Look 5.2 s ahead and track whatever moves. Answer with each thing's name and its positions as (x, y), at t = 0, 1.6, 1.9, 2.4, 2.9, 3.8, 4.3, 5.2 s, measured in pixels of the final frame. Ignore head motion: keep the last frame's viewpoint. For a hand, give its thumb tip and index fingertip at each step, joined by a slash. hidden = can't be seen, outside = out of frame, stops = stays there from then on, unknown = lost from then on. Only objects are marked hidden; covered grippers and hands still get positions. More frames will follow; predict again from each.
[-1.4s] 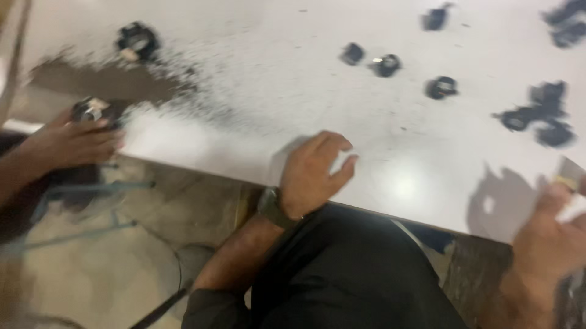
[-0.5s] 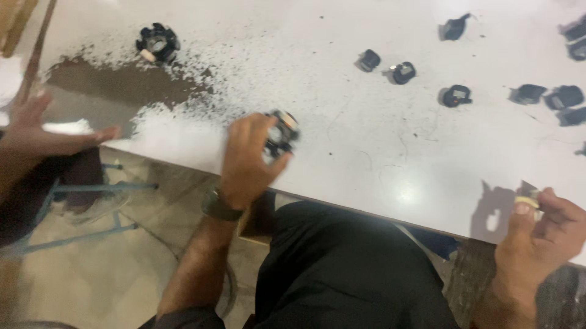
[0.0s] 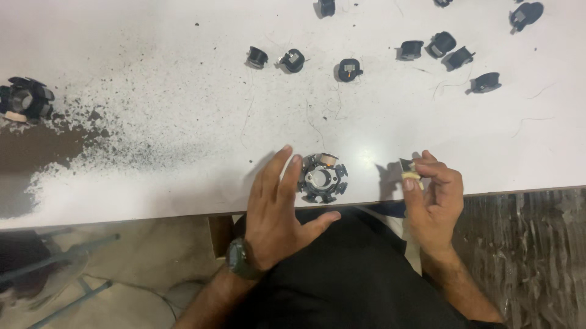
small blade knife with taped handle: (409, 174) (340, 199) (345, 194) (364, 191) (379, 177) (408, 150) (360, 165) (366, 166)
round black stator with metal hub: (320, 178) (324, 170) (325, 168) (354, 174) hidden hidden hidden hidden
small black coil bobbin: (349, 69) (349, 69) (349, 69) (349, 69) (349, 69) (343, 143) (350, 185) (346, 178)
left hand: (333, 217)/(297, 161) (337, 193)/(314, 168) (342, 191)/(311, 165) (349, 211)/(327, 158) (258, 170)/(232, 143) (348, 154)/(350, 129) (346, 199)/(351, 173) (328, 202)/(322, 193)
right hand: (409, 181)/(421, 168) (334, 199)/(342, 195) (338, 194)/(341, 185) (369, 200)/(372, 194) unknown

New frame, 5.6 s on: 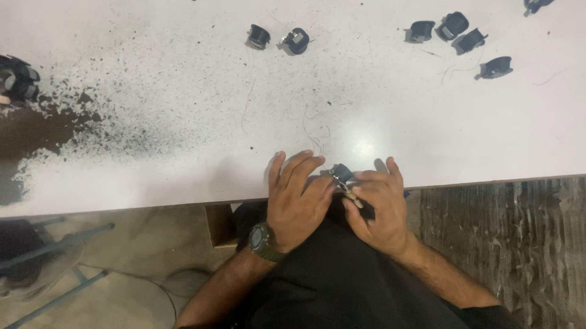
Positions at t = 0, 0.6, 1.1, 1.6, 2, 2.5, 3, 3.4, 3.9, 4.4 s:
small blade knife with taped handle: (351, 195) (355, 199) (346, 194) (370, 185) (353, 160) (354, 162) (355, 190) (358, 203) (409, 149) (419, 134)
small black coil bobbin: (340, 174) (341, 172) (338, 171) (338, 169) (338, 173) (340, 176) (342, 176) (343, 177) (388, 128) hidden
left hand: (332, 186)/(329, 178) (336, 186)/(336, 185) (328, 182)/(327, 180) (327, 183)/(317, 165) (324, 185)/(323, 180) (331, 183)/(327, 175) (330, 186)/(325, 181) (334, 188)/(328, 185) (325, 154)/(319, 147) (314, 47)/(300, 43)
right hand: (350, 197)/(356, 190) (347, 195)/(351, 189) (346, 199)/(349, 199) (356, 189)/(356, 182) (339, 185)/(347, 165) (340, 188)/(346, 168) (350, 195)/(355, 189) (352, 200)/(357, 195) (398, 153)/(404, 145) (419, 141)/(424, 130)

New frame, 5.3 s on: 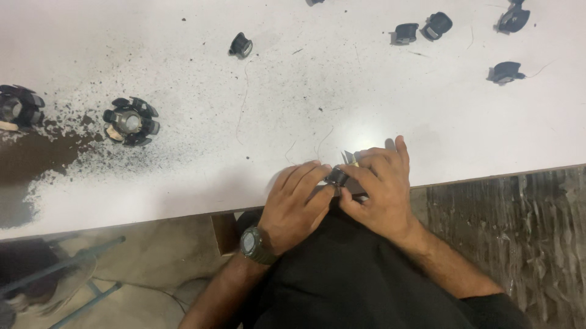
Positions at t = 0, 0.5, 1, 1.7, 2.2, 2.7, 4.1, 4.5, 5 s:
small blade knife with taped handle: (353, 163) (348, 160) (357, 157) (349, 197) (350, 201) (346, 203) (351, 163) stops
left hand: (326, 195)/(330, 185) (328, 191)/(332, 177) (322, 194)/(318, 183) (324, 187)/(323, 183) (324, 185)/(320, 180) (320, 188)/(320, 182) (320, 185)/(319, 180) (322, 187)/(320, 184) (308, 181)/(303, 177)
right hand: (344, 189)/(343, 168) (335, 190)/(339, 164) (340, 190)/(344, 167) (341, 194)/(343, 187) (342, 197)/(344, 192) (341, 193)/(337, 191) (340, 187)/(347, 170) (339, 189)/(346, 174) (341, 191)/(346, 175)

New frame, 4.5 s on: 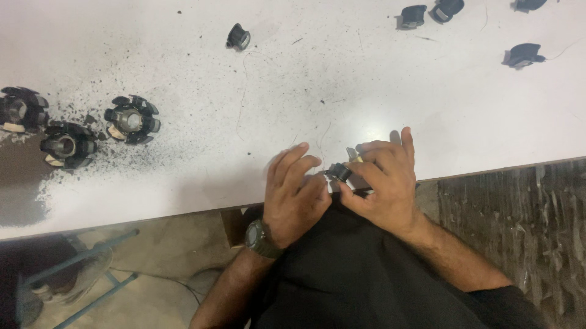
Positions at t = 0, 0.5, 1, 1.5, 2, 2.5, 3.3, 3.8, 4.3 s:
small blade knife with taped handle: (355, 157) (355, 161) (352, 161) (355, 160) (355, 159) (359, 192) (359, 205) (361, 202) (415, 131)
small black coil bobbin: (339, 172) (338, 176) (341, 178) (339, 175) (337, 177) (338, 177) (342, 178) (345, 179) (450, 28)
left hand: (324, 183)/(322, 181) (309, 177)/(303, 174) (330, 184)/(330, 178) (307, 184)/(303, 180) (325, 181)/(320, 178) (329, 179)/(324, 180) (334, 185)/(330, 180) (336, 183)/(333, 180) outside
right hand: (343, 184)/(349, 169) (344, 186)/(349, 170) (343, 189)/(349, 173) (345, 188)/(351, 171) (347, 187)/(348, 168) (352, 195)/(356, 188) (350, 200)/(355, 197) (355, 198)/(356, 193) (415, 136)/(422, 130)

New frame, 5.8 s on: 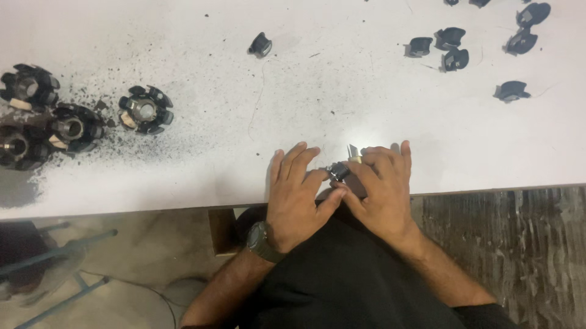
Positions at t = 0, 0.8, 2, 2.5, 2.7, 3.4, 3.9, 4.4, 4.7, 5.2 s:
small blade knife with taped handle: (355, 157) (355, 197) (346, 199) (350, 160) (352, 162) (352, 166) (355, 167) (352, 167) (354, 166) (351, 199)
left hand: (338, 193)/(327, 178) (329, 186)/(328, 180) (324, 186)/(327, 183) (320, 181)/(317, 168) (325, 182)/(322, 174) (324, 186)/(322, 181) (316, 183)/(314, 172) (331, 187)/(331, 180) (317, 183)/(315, 179) (328, 185)/(324, 183)
right hand: (340, 188)/(349, 163) (347, 193)/(351, 187) (344, 194)/(342, 192) (336, 189)/(343, 164) (339, 189)/(344, 168) (339, 191)/(346, 173) (342, 193)/(346, 173) (341, 195)/(344, 174) (342, 194)/(346, 173) (348, 202)/(353, 192)

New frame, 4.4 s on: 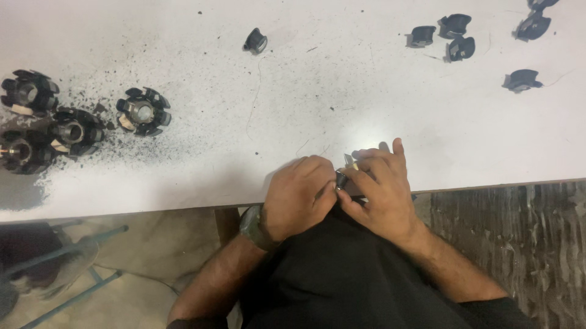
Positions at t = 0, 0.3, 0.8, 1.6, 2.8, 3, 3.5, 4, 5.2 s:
small blade knife with taped handle: (353, 164) (355, 163) (351, 198) (357, 201) (365, 152) (368, 153) (371, 156) (377, 189) (357, 193)
small black coil bobbin: (342, 179) (337, 179) (338, 179) (344, 180) (485, 32) stops
small black coil bobbin: (255, 41) (255, 41) (255, 41) (255, 41) (345, 168) (346, 168) (351, 166) (349, 166) (345, 167)
left hand: (330, 186)/(330, 179) (316, 182)/(313, 178) (327, 184)/(324, 182) (334, 185)/(331, 181) (323, 162)/(321, 147) (340, 187)/(335, 162) (344, 178)/(342, 173) (345, 185)/(345, 178) (336, 180)/(335, 175)
right hand: (341, 193)/(344, 172) (343, 192)/(346, 171) (348, 201)/(352, 191) (353, 204)/(353, 196) (351, 184)/(356, 161) (351, 184)/(358, 161) (350, 181)/(361, 163) (370, 191)/(378, 182) (354, 192)/(357, 188)

